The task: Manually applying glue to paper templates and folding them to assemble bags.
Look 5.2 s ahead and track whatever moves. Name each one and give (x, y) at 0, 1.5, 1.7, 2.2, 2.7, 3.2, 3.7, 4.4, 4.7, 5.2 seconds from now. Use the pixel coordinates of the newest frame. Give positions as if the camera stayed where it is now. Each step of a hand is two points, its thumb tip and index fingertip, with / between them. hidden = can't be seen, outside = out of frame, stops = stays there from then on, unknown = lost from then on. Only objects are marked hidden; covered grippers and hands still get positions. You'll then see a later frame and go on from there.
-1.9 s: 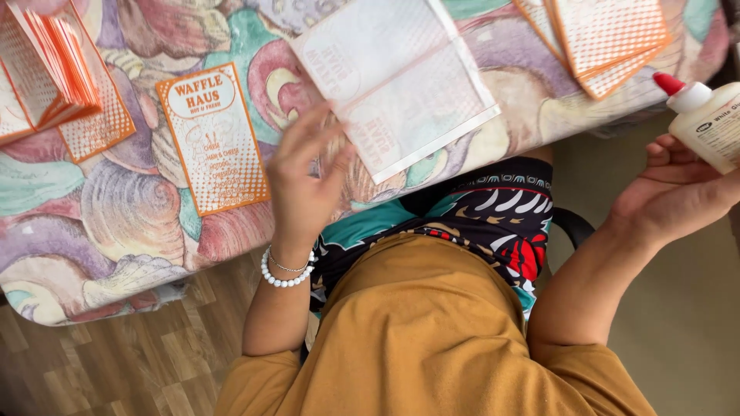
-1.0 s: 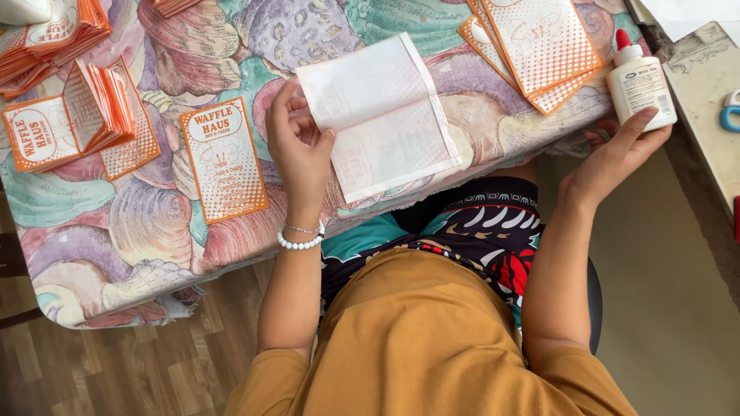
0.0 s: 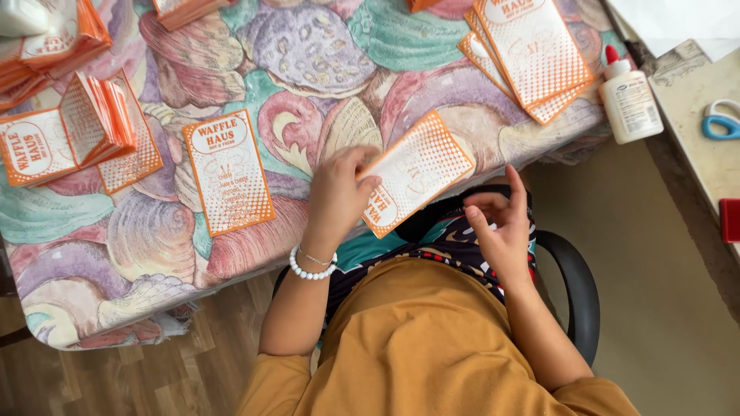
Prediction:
orange and white Waffle Haus paper bag: (416, 173) (462, 227) (459, 228) (443, 216) (393, 199) (358, 189) (352, 197) (352, 197) (351, 199) (388, 209)
left hand: (381, 184)/(378, 153) (429, 207)/(428, 204) (426, 205)/(424, 204) (407, 189)/(406, 186) (361, 181)/(362, 180) (322, 163)/(318, 160) (319, 155)/(319, 155) (321, 156)/(322, 157) (321, 156)/(322, 158) (355, 198)/(358, 195)
right hand: (469, 208)/(511, 167) (525, 205)/(665, 167) (517, 208)/(647, 157) (520, 159)/(583, 105) (476, 186)/(606, 116) (441, 185)/(523, 100) (444, 183)/(499, 79) (455, 199)/(478, 123) (495, 211)/(467, 175) (410, 215)/(464, 117)

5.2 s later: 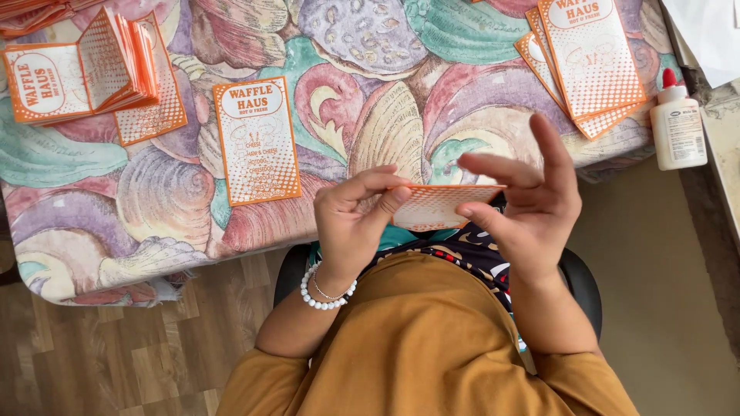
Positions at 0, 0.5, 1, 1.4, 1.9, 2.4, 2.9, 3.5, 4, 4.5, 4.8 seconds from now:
orange and white Waffle Haus paper bag: (442, 205) (438, 215) (434, 220) (440, 204) (450, 221) (422, 220) (447, 233) (461, 186) (457, 173) (442, 145) (428, 143)
left hand: (405, 187)/(407, 185) (405, 204)/(402, 204) (418, 209)/(417, 207) (390, 187)/(392, 179) (410, 164)/(409, 159) (413, 235)/(390, 207) (396, 235)/(393, 232) (381, 180)/(386, 179) (385, 158)/(389, 166) (408, 176)/(406, 140) (418, 182)/(408, 144)
right hand: (463, 213)/(540, 120) (489, 191)/(582, 115) (462, 189)/(548, 127) (468, 183)/(559, 99) (502, 182)/(574, 93) (443, 228)/(449, 210) (496, 236)/(513, 197) (528, 157)/(583, 106) (526, 129)/(582, 88) (481, 98)/(503, 65) (414, 156)/(410, 113)

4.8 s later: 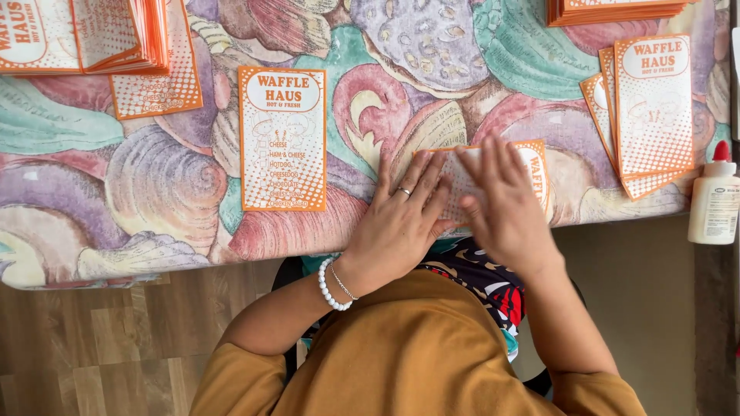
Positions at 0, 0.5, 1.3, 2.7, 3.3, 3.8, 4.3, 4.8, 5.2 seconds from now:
orange and white Waffle Haus paper bag: (476, 185) (489, 182) (483, 184) (680, 115) stops
orange and white Waffle Haus paper bag: (283, 139) (283, 139) (283, 139) (282, 140) (483, 152) (496, 159) (484, 147) (478, 143) (493, 133)
left hand: (458, 225)/(452, 179) (450, 214)/(448, 174) (448, 216)/(443, 161) (326, 209)/(323, 200) (514, 195)/(520, 168) (445, 183)/(452, 160) (445, 226)/(453, 190) (452, 189)/(485, 171) (472, 175)/(503, 157)
right hand: (463, 201)/(464, 148) (537, 173)/(560, 123) (495, 190)/(507, 139) (710, 139)/outside (619, 232)/(685, 215) (480, 234)/(500, 199) (549, 197)/(543, 165) (675, 252)/outside (699, 214)/outside

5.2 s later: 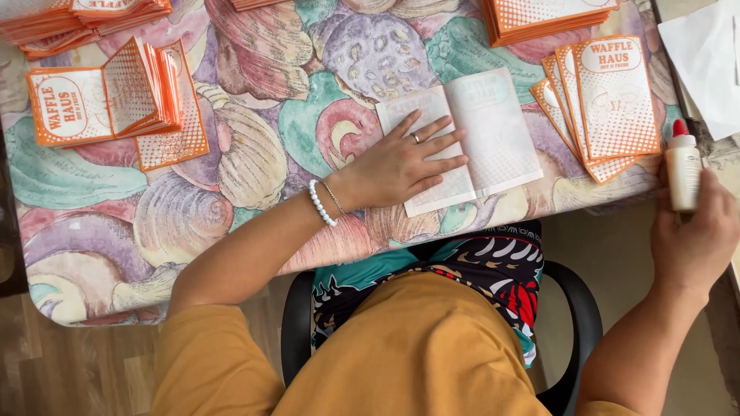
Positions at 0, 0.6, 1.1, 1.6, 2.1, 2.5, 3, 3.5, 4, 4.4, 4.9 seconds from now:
white glue bottle with red tip: (683, 172) (587, 190) (494, 208) (490, 215) (513, 209) (509, 212) (536, 203) (530, 209) (522, 207) (592, 209) (664, 221)
orange and white Waffle Haus paper bag: (459, 142) (471, 128) (470, 126) (467, 126) (467, 128) (465, 126) (467, 128) (466, 127) (464, 128) (459, 128) (427, 143)
left hand: (443, 180)/(468, 161) (446, 193)/(472, 158) (439, 205)/(468, 157) (441, 206)/(466, 157) (439, 205)/(466, 157) (439, 205)/(465, 158) (438, 205)/(466, 158) (438, 204)/(465, 158) (437, 205)/(465, 158) (446, 199)/(461, 155) (429, 195)/(449, 158)
right hand: (672, 192)/(712, 173) outside/(723, 233) (477, 201)/(514, 198) (476, 207)/(529, 197) (502, 201)/(559, 199) (503, 202)/(561, 200) (535, 190)/(584, 197) (519, 199)/(559, 211) (510, 195)/(554, 198) (601, 197)/(645, 204) (697, 223)/(676, 227)

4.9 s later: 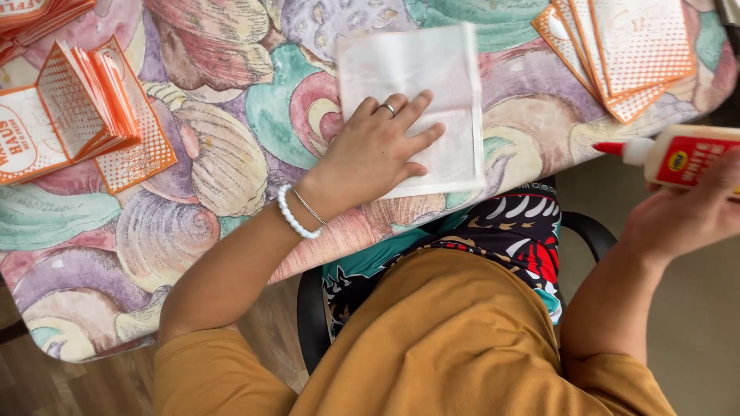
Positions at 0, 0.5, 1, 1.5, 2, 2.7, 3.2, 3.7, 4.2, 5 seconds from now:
white glue bottle with red tip: (694, 158) (578, 158) (469, 190) (486, 185) (499, 181) (538, 161) (541, 164) (596, 137) (612, 130) (708, 129)
orange and white Waffle Haus paper bag: (412, 111) (404, 105) (407, 104) (406, 101) (406, 99) (405, 99) (404, 100) (402, 101) stops
left hand: (423, 170)/(438, 125) (442, 172)/(461, 133) (417, 184)/(452, 138) (400, 194)/(444, 134) (397, 192)/(444, 133) (396, 192)/(443, 133) (396, 193)/(443, 133) (395, 192)/(442, 133) (394, 192)/(441, 133) (385, 196)/(436, 142)
right hand: (735, 156)/(708, 161) (551, 150)/(622, 137) (438, 188)/(483, 179) (455, 181)/(511, 168) (467, 171)/(522, 175) (512, 148)/(568, 150) (518, 152)/(582, 152) (571, 123)/(632, 130) (588, 117)/(666, 128) outside/(706, 140)

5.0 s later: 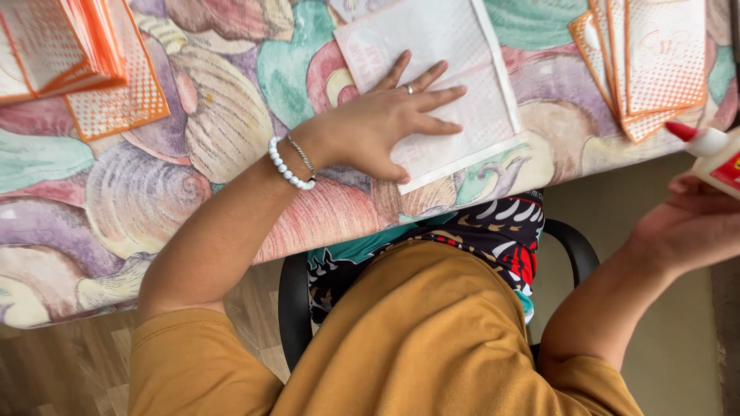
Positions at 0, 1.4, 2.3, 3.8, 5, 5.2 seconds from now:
white glue bottle with red tip: (719, 159) (736, 148) stops
orange and white Waffle Haus paper bag: (430, 86) (466, 148) (528, 238) (524, 265) (505, 257) (515, 263)
left hand: (400, 182)/(463, 133) (447, 116)/(425, 82) (511, 237)/(499, 217) (514, 244)/(520, 238) (479, 240)/(480, 220) (501, 248)/(501, 232)
right hand: outside/(718, 169) (719, 237)/outside (625, 278)/outside (570, 224)/(645, 193) (594, 232)/(735, 156) (536, 239)/(702, 159)

